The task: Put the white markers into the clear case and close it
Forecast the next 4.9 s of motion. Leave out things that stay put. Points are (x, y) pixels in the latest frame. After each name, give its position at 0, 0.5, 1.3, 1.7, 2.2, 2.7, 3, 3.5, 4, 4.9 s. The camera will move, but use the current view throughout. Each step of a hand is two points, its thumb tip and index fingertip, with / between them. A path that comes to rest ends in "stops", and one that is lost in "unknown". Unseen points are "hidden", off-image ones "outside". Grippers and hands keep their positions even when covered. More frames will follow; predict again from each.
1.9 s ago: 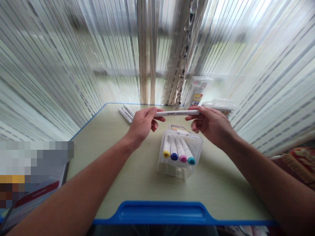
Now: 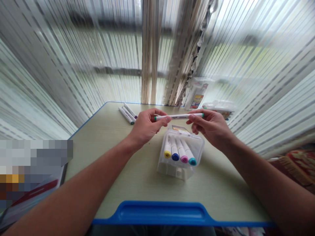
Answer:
left hand: (174, 119)/(167, 118) (161, 108)/(165, 110) (170, 113)/(165, 111) (178, 125)/(173, 114) (178, 122)/(175, 113) (163, 118)/(163, 117) (165, 120)/(165, 119) (170, 114)/(165, 111) (171, 116)/(168, 111) (170, 120)/(165, 118)
right hand: (190, 117)/(188, 116) (198, 108)/(191, 110) (190, 118)/(190, 114) (182, 128)/(184, 122) (181, 127)/(183, 121) (190, 120)/(191, 114) (190, 124)/(191, 115) (196, 111)/(194, 112) (194, 113)/(194, 113) (195, 116)/(194, 112)

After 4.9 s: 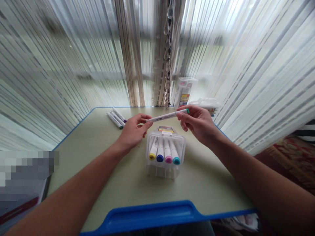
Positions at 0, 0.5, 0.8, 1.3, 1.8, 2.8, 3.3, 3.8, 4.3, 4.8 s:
white marker with green ends: (168, 116) (165, 114) (165, 114) (165, 114) (165, 114) (167, 116) (211, 114) (192, 139) (169, 169) (163, 162)
left hand: (156, 122)/(152, 120) (151, 115)/(151, 114) (151, 116)/(151, 114) (151, 116)/(151, 114) (151, 116)/(151, 114) (143, 111)/(147, 114) (147, 116)/(153, 121) (158, 125)/(161, 131) stops
right hand: (178, 117)/(178, 112) (179, 113)/(178, 113) (179, 113)/(179, 113) (180, 112)/(179, 113) (180, 113)/(179, 113) (175, 121)/(175, 112) (224, 118)/(237, 102) unknown

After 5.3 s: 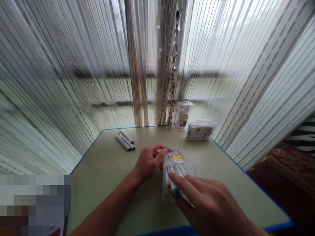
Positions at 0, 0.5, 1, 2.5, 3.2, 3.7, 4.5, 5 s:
white marker with green ends: (172, 180) (172, 177) (172, 173) stops
white marker with grey ends: (122, 142) (122, 142) (122, 142) (122, 142) (118, 145) (115, 148) (164, 140) (164, 138)
left hand: (168, 150)/(171, 152) (168, 150)/(170, 152) (167, 151)/(170, 152) (156, 142)/(157, 144) (130, 143)/(127, 137) (122, 144)/(122, 140) (161, 144)/(160, 139) (157, 140)/(158, 138)
right hand: (179, 188)/(170, 178) (175, 191)/(169, 174) (179, 185)/(171, 176) (181, 120)/(183, 132) (176, 137)/(180, 144) (176, 137)/(180, 144) (177, 131)/(173, 132) (177, 132)/(175, 133)

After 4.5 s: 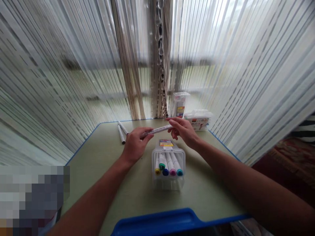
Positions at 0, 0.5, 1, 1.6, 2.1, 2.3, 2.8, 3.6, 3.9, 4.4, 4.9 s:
white marker with grey ends: (157, 130) (156, 129) (162, 129) (163, 129) (155, 128) (154, 128) (155, 128) (156, 127) (156, 128) (155, 129) (155, 131)
left hand: (153, 135)/(154, 130) (149, 131)/(152, 129) (155, 136)/(157, 133) (155, 131)/(152, 122) (149, 128)/(148, 128) (148, 128)/(147, 127) (150, 130)/(149, 127) (151, 130)/(151, 127) (153, 132)/(151, 128) (150, 130)/(151, 128) (153, 130)/(151, 131)
right hand: (170, 121)/(167, 123) (169, 123)/(169, 123) (165, 129)/(163, 127) (165, 129)/(166, 134) (168, 127)/(164, 125) (171, 127)/(164, 124) (169, 128)/(164, 124) (169, 127)/(165, 124) (168, 130)/(165, 125) (168, 127)/(166, 126) (167, 127)/(166, 128)

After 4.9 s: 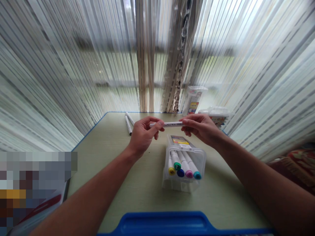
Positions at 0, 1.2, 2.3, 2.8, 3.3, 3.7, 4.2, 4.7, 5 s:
left hand: (166, 123)/(163, 124) (164, 122)/(163, 124) (159, 121)/(161, 120) (166, 126)/(163, 125) (166, 126)/(163, 125) (164, 123)/(162, 123) (160, 122)/(162, 123) stops
right hand: (182, 122)/(180, 123) (183, 121)/(181, 122) (187, 116)/(180, 117) (182, 124)/(180, 123) (182, 127)/(179, 124) (182, 127)/(178, 122) (184, 123)/(179, 121) (187, 123)/(180, 121) (187, 123)/(180, 121)

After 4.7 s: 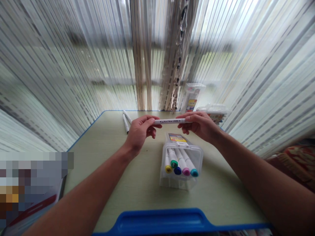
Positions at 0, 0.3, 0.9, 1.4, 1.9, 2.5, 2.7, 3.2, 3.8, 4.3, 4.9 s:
left hand: (157, 120)/(159, 120) (157, 120)/(160, 120) (162, 122)/(160, 120) (160, 121)/(160, 120) (161, 122)/(160, 121) (164, 124)/(161, 121) (162, 122)/(160, 121) (164, 123)/(160, 121) (163, 122)/(161, 121) (157, 118)/(161, 118) (151, 115)/(158, 115)
right hand: (185, 121)/(177, 119) (185, 121)/(177, 118) (181, 122)/(177, 118) (181, 121)/(177, 119) (180, 120)/(178, 120) (180, 122)/(177, 119) (181, 120)/(177, 119) (181, 122)/(177, 119) (180, 123)/(177, 120) (184, 115)/(179, 116) (193, 112)/(180, 111)

